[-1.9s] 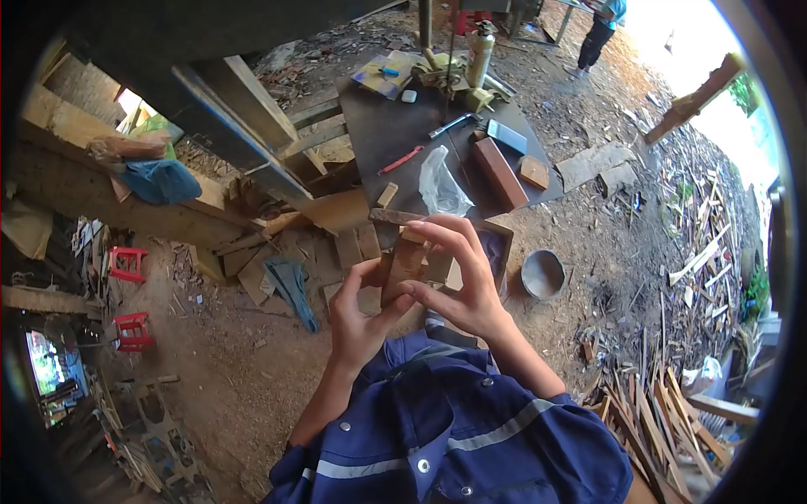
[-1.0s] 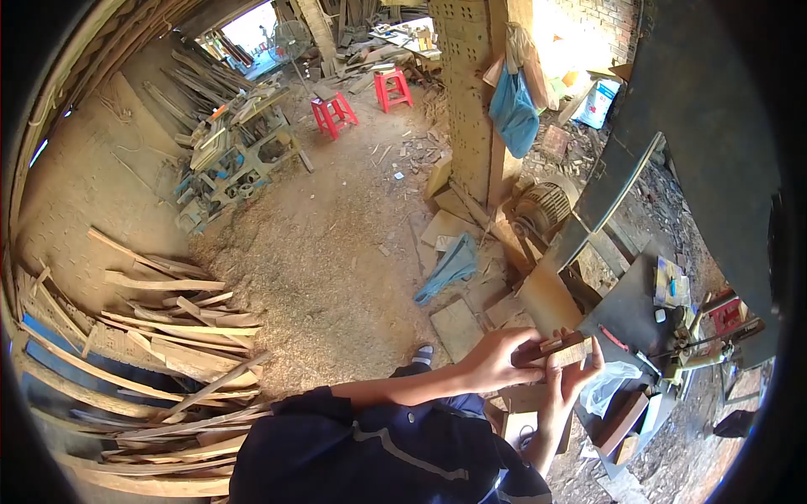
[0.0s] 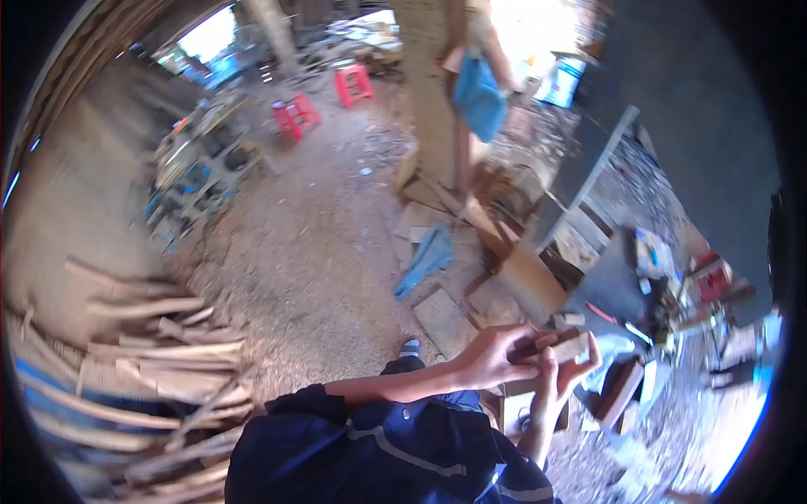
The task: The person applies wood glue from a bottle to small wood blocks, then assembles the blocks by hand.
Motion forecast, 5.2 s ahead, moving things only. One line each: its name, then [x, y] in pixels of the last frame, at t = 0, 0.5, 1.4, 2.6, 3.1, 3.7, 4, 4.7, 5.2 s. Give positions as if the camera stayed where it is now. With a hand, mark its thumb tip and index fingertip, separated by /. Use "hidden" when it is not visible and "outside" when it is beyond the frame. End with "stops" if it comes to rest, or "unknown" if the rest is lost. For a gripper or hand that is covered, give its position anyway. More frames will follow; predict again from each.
long glued wood block assembly: [551, 348] [588, 400] [541, 371] [226, 246] [261, 147] [279, 95] [265, 79] [277, 69] [298, 49]
left hand: [540, 371]/[540, 339] [566, 411]/[573, 388] [527, 391]/[526, 373] [223, 262]/[229, 257] [256, 160]/[258, 158] [274, 105]/[272, 104] [261, 86]/[261, 88] [273, 71]/[272, 74] [293, 50]/[294, 52]
right hand: [549, 351]/[591, 332] [584, 403]/[622, 391] [541, 372]/[560, 352] [218, 242]/[232, 222] [255, 144]/[268, 134] [275, 91]/[287, 86] [262, 76]/[272, 71] [275, 67]/[282, 67] [297, 47]/[303, 48]

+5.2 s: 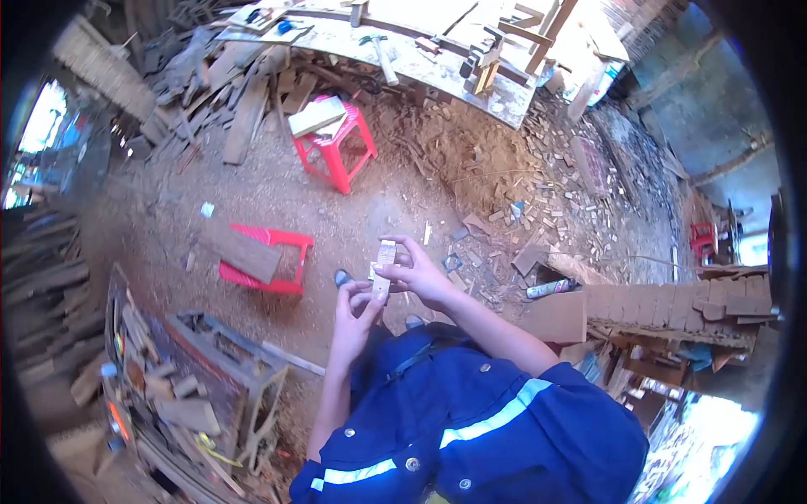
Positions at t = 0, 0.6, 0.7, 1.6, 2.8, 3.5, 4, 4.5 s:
long glued wood block assembly: [382, 271] [305, 127] [311, 114] [376, 45] [365, 45] [365, 46] [364, 47] [370, 48]
small wood piece with two end blocks: hidden [481, 52] [481, 52] [481, 52] [477, 49] [475, 44] [461, 46] [409, 55]
left hand: [379, 297]/[366, 284] [295, 134]/[297, 131] [300, 120]/[301, 118] [371, 43]/[370, 49] [358, 43]/[359, 50] [358, 45]/[359, 51] [356, 45]/[358, 51] [362, 46]/[365, 53]
right hand: [380, 268]/[382, 240] [305, 118]/[320, 111] [309, 105]/[323, 101] [417, 33]/[449, 44] [469, 48]/[490, 43] [468, 49]/[486, 41] [453, 49]/[469, 40] [404, 53]/[421, 49]

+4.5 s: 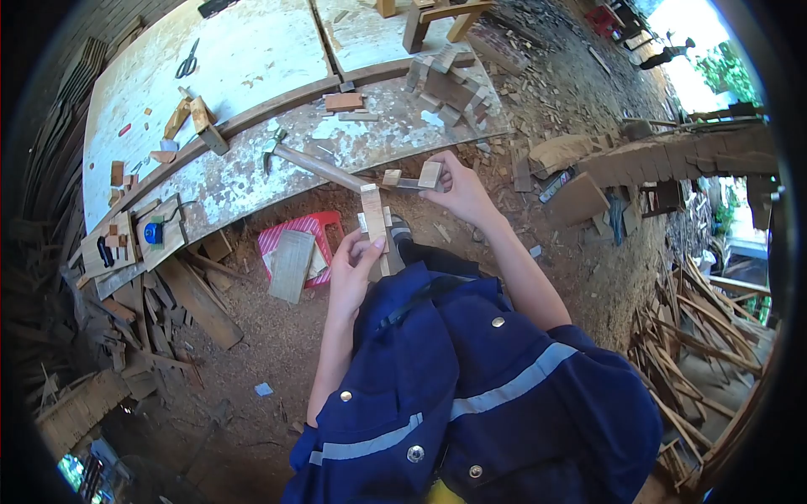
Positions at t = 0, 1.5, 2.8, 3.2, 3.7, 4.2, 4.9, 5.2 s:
long glued wood block assembly: [376, 224] [373, 266] [419, 201] stops
small wood piece with two end blocks: [412, 179] [412, 216] [456, 84] stops
left hand: [378, 242]/[367, 230] [373, 281]/[371, 268] [418, 212]/[411, 208] [420, 212]/[413, 208] stops
right hand: [424, 194]/[432, 166] [422, 237]/[435, 208] [463, 102]/[482, 83] [464, 101]/[484, 80] [465, 99]/[486, 77] [467, 99]/[485, 76] [463, 99]/[486, 78] [461, 96]/[482, 76]

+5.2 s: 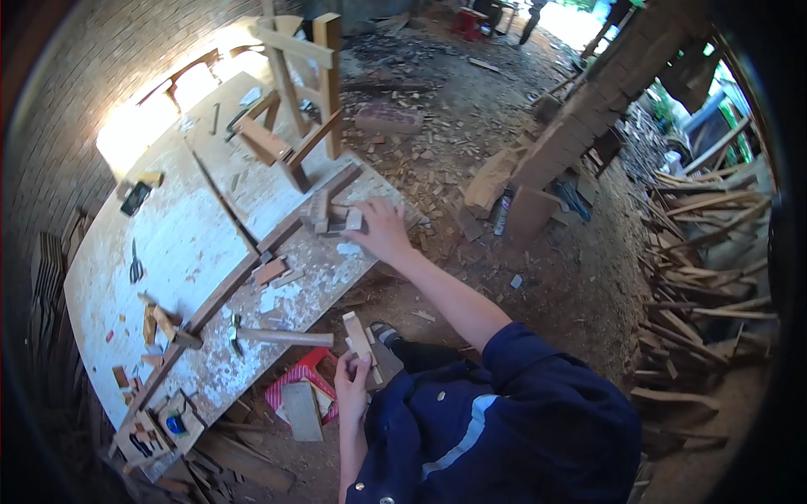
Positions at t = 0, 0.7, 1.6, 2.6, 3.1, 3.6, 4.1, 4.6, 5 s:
long glued wood block assembly: [361, 344] [357, 350] [359, 354] [360, 356] [360, 356] [360, 357] [355, 364] [347, 374] [335, 386]
left hand: [365, 358]/[359, 351] [363, 364]/[357, 356] [364, 369]/[359, 360] [366, 371]/[359, 362] [366, 371]/[360, 361] [366, 372]/[360, 363] [362, 380]/[356, 369] [354, 390]/[348, 378] [342, 402]/[336, 390]
right hand: [348, 235]/[357, 205] [343, 237]/[351, 209] [344, 229]/[357, 202] [341, 222]/[340, 206] [338, 226]/[346, 197] [349, 235]/[358, 204] [335, 237]/[340, 205] [332, 237]/[340, 203] [364, 226]/[372, 212]

